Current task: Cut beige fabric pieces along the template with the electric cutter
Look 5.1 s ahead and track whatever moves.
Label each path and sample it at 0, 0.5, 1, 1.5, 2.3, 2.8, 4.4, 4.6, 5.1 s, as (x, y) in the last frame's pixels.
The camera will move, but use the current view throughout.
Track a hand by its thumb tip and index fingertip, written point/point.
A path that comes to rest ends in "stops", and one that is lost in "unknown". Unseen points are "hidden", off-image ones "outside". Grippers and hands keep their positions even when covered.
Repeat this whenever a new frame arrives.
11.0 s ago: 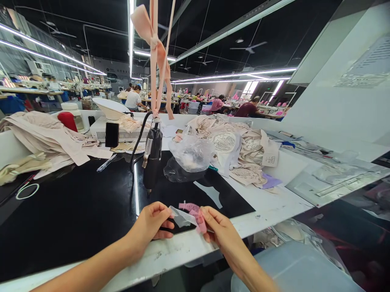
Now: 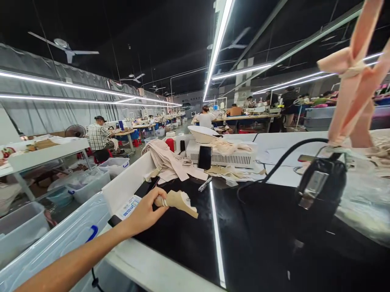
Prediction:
stack of beige fabric pieces: (177, 201) (186, 210) (195, 209) (189, 215) (194, 213) (194, 217) hidden hidden hidden
white rubber band: (165, 201) (180, 212) (189, 202) (187, 207) (196, 216) (198, 214) hidden hidden hidden
left hand: (165, 205)/(165, 200) (177, 213)/(179, 205) (197, 201)/(201, 200) (194, 208)/(202, 209) (199, 225)/(198, 221) (198, 222)/(198, 210) unknown

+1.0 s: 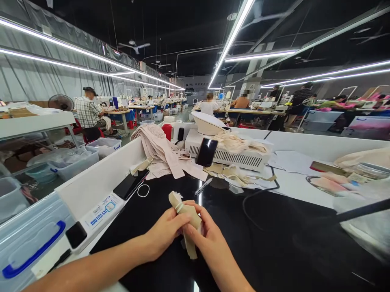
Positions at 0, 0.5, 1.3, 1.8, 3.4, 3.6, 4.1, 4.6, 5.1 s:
stack of beige fabric pieces: (188, 221) (178, 229) (185, 225) (184, 230) hidden hidden hidden (184, 226) (182, 241)
white rubber band: (180, 208) (177, 213) (187, 227) (190, 222) hidden hidden hidden (189, 220) (196, 230)
left hand: (192, 213)/(196, 206) (187, 221)/(196, 221) (190, 243)/(190, 238) (189, 241)/(191, 219) unknown
right hand: (181, 218)/(181, 206) (199, 217)/(193, 214) (196, 225)/(189, 226) (199, 220)/(197, 224) unknown

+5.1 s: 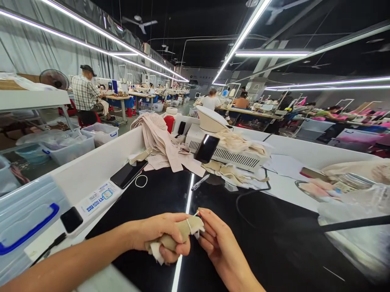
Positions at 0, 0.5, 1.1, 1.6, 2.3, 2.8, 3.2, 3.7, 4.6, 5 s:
stack of beige fabric pieces: (178, 233) (169, 220) (171, 229) (168, 227) (169, 232) (169, 233) (168, 235) (190, 213) (185, 270) (183, 254)
white rubber band: (191, 223) (201, 207) (133, 187) stops
left hand: (182, 244)/(197, 231) (178, 206)/(181, 213) (179, 205)/(181, 210) (179, 211)/(185, 210) (177, 214)/(185, 217) (178, 216)/(184, 221) (180, 213)/(189, 227) (188, 219)/(196, 238) (194, 254)/(201, 252) (200, 253)/(189, 266)
right hand: (199, 207)/(200, 219) (205, 202)/(204, 203) (151, 173)/(147, 164) (199, 222)/(186, 217) (189, 223)/(178, 212) (188, 225)/(177, 219) (183, 215)/(175, 219) (205, 206)/(199, 208) (198, 257)/(189, 252) (195, 246)/(183, 244)

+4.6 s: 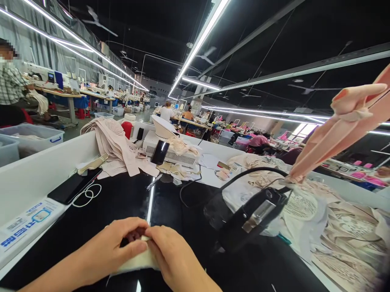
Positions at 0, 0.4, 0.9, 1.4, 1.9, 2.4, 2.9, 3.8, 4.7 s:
stack of beige fabric pieces: (138, 258) (135, 245) (140, 229) (140, 219) (146, 220) (144, 221) (147, 230) (144, 237) outside
tan cardboard template: hidden hidden hidden hidden hidden hidden (155, 222) hidden (142, 225)
left hand: (145, 240)/(152, 237) (150, 238)/(142, 254) (144, 222)/(131, 242) (141, 217)/(145, 223) (141, 222)/(146, 224) (141, 217)/(147, 221) (145, 220)/(130, 241) (149, 231)/(137, 250) (136, 217)/(129, 233)
right hand: (149, 242)/(141, 242) (146, 234)/(136, 236) (150, 232)/(148, 215) (153, 235)/(151, 212) (157, 224)/(159, 214) (159, 225)/(155, 218) (160, 228)/(148, 231) (147, 240)/(146, 248) outside

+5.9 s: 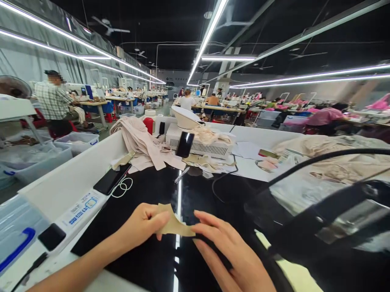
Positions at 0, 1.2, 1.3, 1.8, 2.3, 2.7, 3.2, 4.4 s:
tan cardboard template: (173, 223) (159, 190) (162, 190) stops
white and pink mesh bundle: hidden (173, 220) (167, 216) (177, 209) (165, 217) (169, 227) (169, 225) (177, 214)
left hand: (170, 213)/(157, 239) (167, 230)/(169, 217) (169, 227)/(172, 217) (167, 197)/(167, 207) (168, 199)/(175, 210) (175, 208)/(177, 225) (178, 219)/(176, 228) (174, 222)/(179, 214)
right hand: (199, 243)/(189, 231) (172, 197)/(167, 194) (166, 209)/(162, 205) (177, 206)/(172, 212) (171, 223)/(168, 229) (178, 226)/(169, 215) (177, 225)/(170, 216) (192, 210)/(191, 213)

